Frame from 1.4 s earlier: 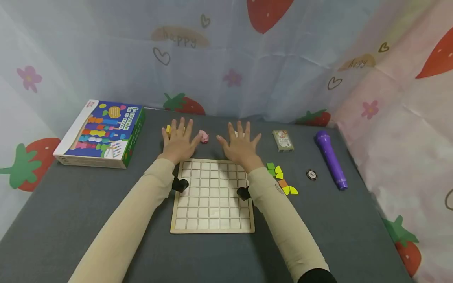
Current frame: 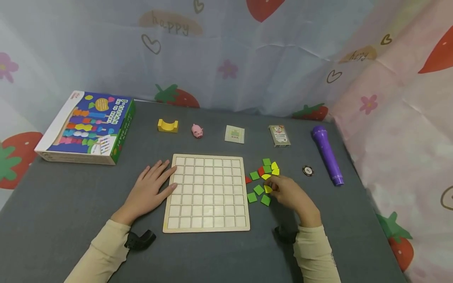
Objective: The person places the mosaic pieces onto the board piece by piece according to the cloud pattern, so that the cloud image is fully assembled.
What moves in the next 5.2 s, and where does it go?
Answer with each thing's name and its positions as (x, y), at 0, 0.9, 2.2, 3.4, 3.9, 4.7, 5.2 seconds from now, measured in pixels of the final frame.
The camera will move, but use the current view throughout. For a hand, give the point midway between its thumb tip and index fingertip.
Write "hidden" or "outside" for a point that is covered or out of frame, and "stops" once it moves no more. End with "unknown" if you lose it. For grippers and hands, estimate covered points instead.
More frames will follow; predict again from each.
yellow quarter-circle tile: (268, 189) (267, 184) (200, 170) stops
right hand: (262, 186) (261, 182) (200, 167) (200, 168) (214, 169) (259, 174) (276, 174)

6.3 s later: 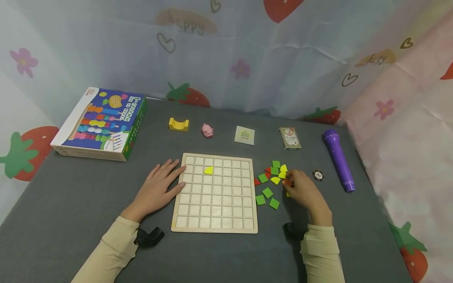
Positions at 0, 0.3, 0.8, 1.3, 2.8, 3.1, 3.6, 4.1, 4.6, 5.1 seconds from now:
orange square tile: (287, 183) (285, 184) (284, 184) (239, 174) (218, 171) stops
yellow quarter-circle tile: (275, 180) (275, 180) (275, 180) (275, 180) (275, 180) (275, 180) (275, 180) (275, 181) (273, 179) (252, 172)
right hand: (279, 177) (278, 181) (274, 184) (236, 174) (225, 169) (250, 171) (270, 178) (267, 180) (265, 177) (247, 172)

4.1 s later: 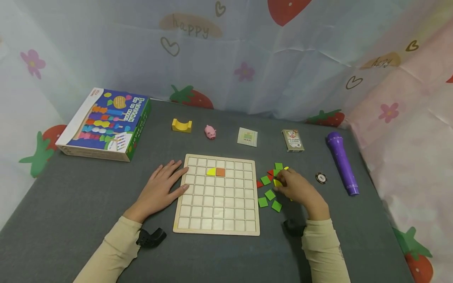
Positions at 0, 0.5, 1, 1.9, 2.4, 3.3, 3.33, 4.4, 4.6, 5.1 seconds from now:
yellow quarter-circle tile: (277, 183) (276, 181) (255, 174) (231, 172) stops
right hand: (270, 182) (268, 179) (249, 173) (227, 172) (225, 172) (255, 163) (259, 162) (282, 170) stops

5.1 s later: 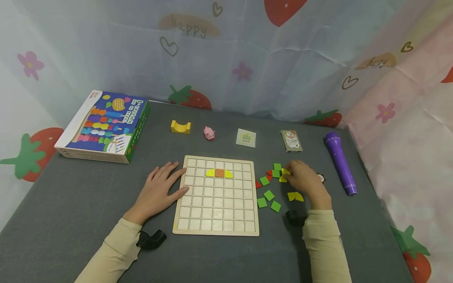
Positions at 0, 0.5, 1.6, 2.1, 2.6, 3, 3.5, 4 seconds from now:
yellow quarter-circle tile: (286, 171) (250, 179) (238, 183) stops
yellow quarter-circle tile: (299, 197) (299, 197) (299, 197) (299, 197) (299, 197) (299, 197) (290, 196) (286, 201)
yellow quarter-circle tile: (291, 197) (291, 197) (291, 197) (291, 197) (291, 197) (291, 197) (285, 192) (283, 190)
right hand: (278, 171) (247, 179) (234, 181) (240, 177) (285, 179) (292, 193) (283, 195) (280, 198)

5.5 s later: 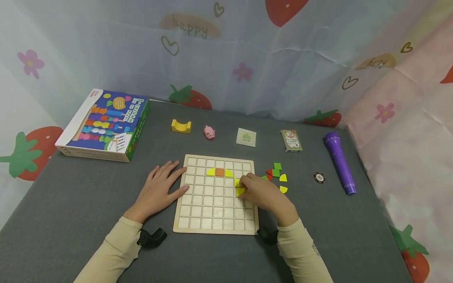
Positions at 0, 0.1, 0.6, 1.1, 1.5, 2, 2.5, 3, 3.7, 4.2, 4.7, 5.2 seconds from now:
yellow quarter-circle tile: (283, 178) (283, 178) (283, 178) (283, 177) (282, 177) (283, 178) (269, 174) (222, 177) (202, 179) stops
right hand: (237, 191) (238, 190) (237, 188) (255, 180) (277, 175) (275, 176) (260, 172) (218, 176) (200, 177) (198, 177) (200, 178) (238, 170)

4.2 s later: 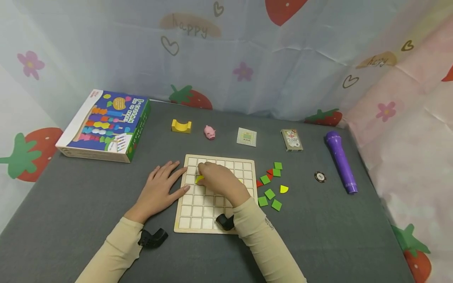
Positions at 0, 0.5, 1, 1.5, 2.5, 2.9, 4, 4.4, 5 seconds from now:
yellow quarter-circle tile: (284, 189) (284, 189) (284, 189) (284, 189) (242, 183) (207, 186) (198, 187) stops
right hand: (199, 177) (200, 178) (239, 169) (276, 184) (239, 180) (208, 184) (198, 186) (199, 187) (255, 165)

